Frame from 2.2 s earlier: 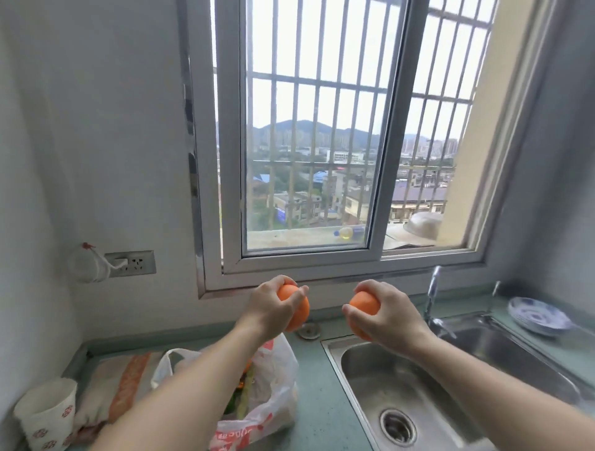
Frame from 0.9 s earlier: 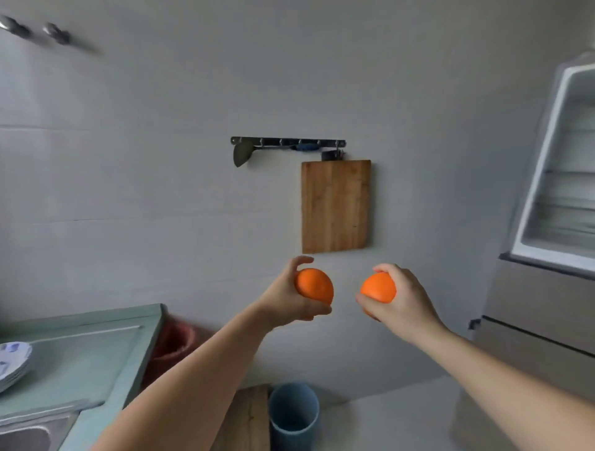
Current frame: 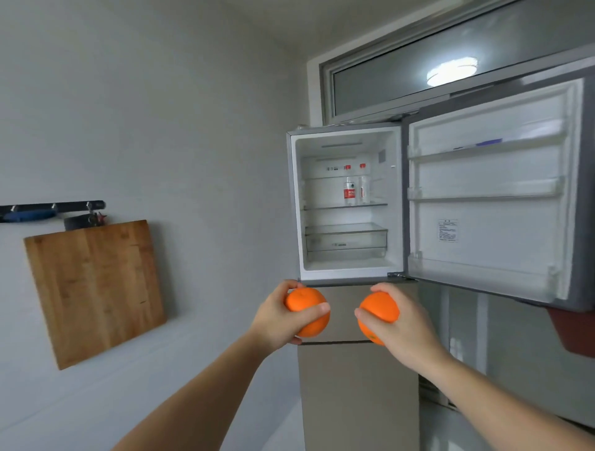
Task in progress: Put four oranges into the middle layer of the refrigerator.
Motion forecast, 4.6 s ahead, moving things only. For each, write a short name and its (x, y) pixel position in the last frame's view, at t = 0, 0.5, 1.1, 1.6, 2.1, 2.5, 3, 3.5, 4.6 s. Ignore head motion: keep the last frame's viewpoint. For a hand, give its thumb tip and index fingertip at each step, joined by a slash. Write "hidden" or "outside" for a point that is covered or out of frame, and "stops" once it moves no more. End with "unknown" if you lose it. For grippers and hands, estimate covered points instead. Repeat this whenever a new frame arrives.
orange: (307, 312) (369, 287) (317, 251) (322, 234) (322, 222) (326, 221) stops
orange: (379, 315) (438, 290) (351, 249) (356, 232) (349, 224) (346, 221) stops
left hand: (327, 303)/(309, 286) (380, 281)/(378, 268) (332, 254)/(325, 242) (333, 235)/(326, 225) (331, 222)/(326, 215) stops
right hand: (356, 312)/(369, 289) (418, 292)/(432, 273) (344, 257)/(352, 241) (348, 236)/(354, 225) (342, 228)/(347, 219) (339, 224)/(347, 215) (344, 219)/(350, 216) (343, 219)/(350, 215) (341, 223)/(347, 214)

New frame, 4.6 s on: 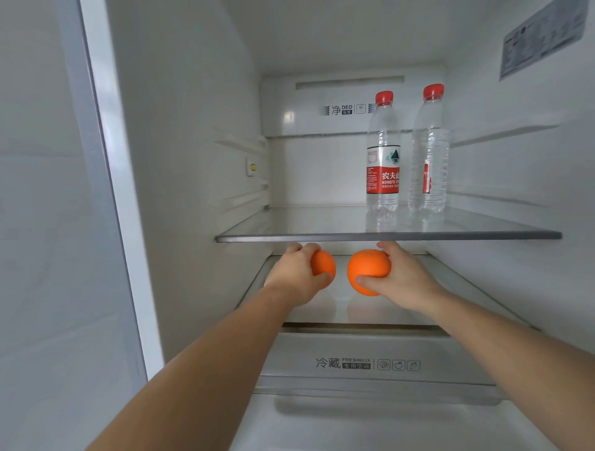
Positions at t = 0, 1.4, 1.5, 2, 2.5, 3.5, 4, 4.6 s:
orange: (319, 267) (314, 259) (312, 259) (299, 255) (296, 253) (291, 253) (291, 253) hidden
orange: (369, 272) (350, 259) (345, 258) (327, 254) stops
left hand: (331, 272)/(318, 243) (324, 270)/(314, 248) (318, 267)/(310, 246) (299, 261)/(291, 250) (305, 256)/(300, 254) (348, 301)/(336, 267) (438, 425)/(423, 359) unknown
right hand: (356, 279)/(375, 243) (345, 271)/(345, 257) (340, 269)/(342, 251) (319, 263)/(328, 241) (322, 266)/(328, 250) (394, 300)/(402, 262) (535, 443)/(561, 357) unknown

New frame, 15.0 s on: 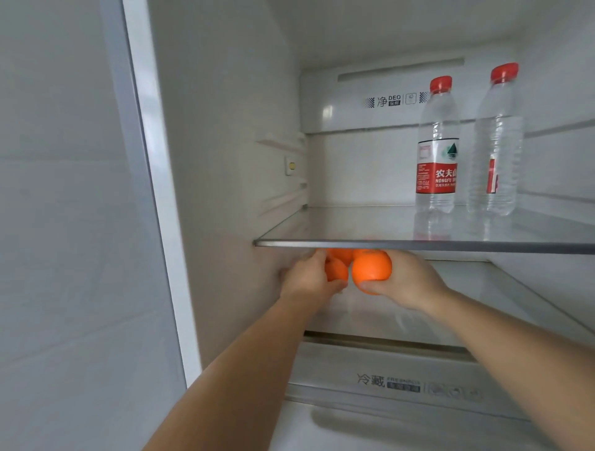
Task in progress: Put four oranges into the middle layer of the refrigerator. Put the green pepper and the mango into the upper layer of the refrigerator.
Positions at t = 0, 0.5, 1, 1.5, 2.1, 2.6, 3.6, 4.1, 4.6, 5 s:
orange: (335, 273) (329, 270) (315, 269) (315, 269) (315, 269) hidden hidden hidden hidden hidden
orange: (372, 271) (362, 265) (358, 270) (358, 270) (358, 270) hidden hidden hidden hidden hidden
left hand: (345, 283)/(330, 258) (332, 276)/(318, 249) (348, 298)/(336, 274) outside/(360, 372) unknown
right hand: (357, 287)/(365, 261) (344, 288)/(354, 244) (374, 306)/(400, 257) outside/(484, 410) unknown

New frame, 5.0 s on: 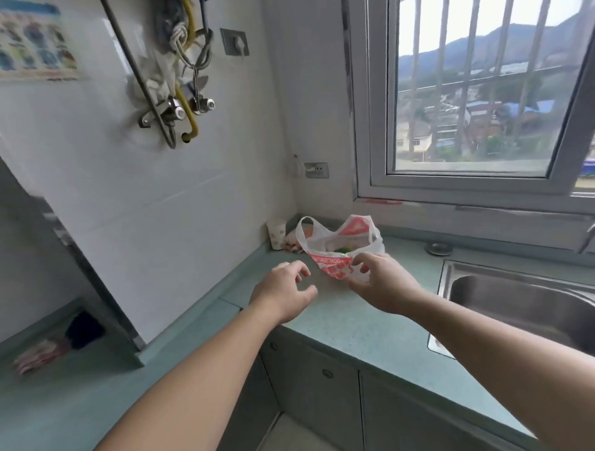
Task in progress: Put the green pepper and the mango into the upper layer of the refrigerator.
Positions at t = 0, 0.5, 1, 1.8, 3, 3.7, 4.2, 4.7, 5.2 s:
green pepper: (343, 250) (343, 250) (343, 250) (343, 250) (351, 265) (347, 261) (313, 235) (318, 224) (363, 203)
yellow mango: hidden hidden hidden hidden hidden (370, 246) (367, 229) (354, 231) (405, 216)
white plastic bag with red print: (341, 250) (341, 250) (340, 249) (353, 263) (359, 264) (347, 256) stops
left hand: (315, 284)/(310, 274) (308, 243)/(307, 239) (317, 234)/(317, 230) (341, 253)/(348, 246) (351, 280)/(356, 258) (352, 274)/(350, 251) (320, 245)/(313, 229) (330, 220)/(328, 213) (379, 188)/(380, 190)
right hand: (342, 274)/(349, 261) (343, 231)/(346, 230) (359, 227)/(363, 227) (365, 261)/(368, 264) (363, 275)/(364, 265) (364, 241)/(371, 240) (355, 222)/(366, 220) (352, 208)/(356, 219) (403, 182)/(407, 200)

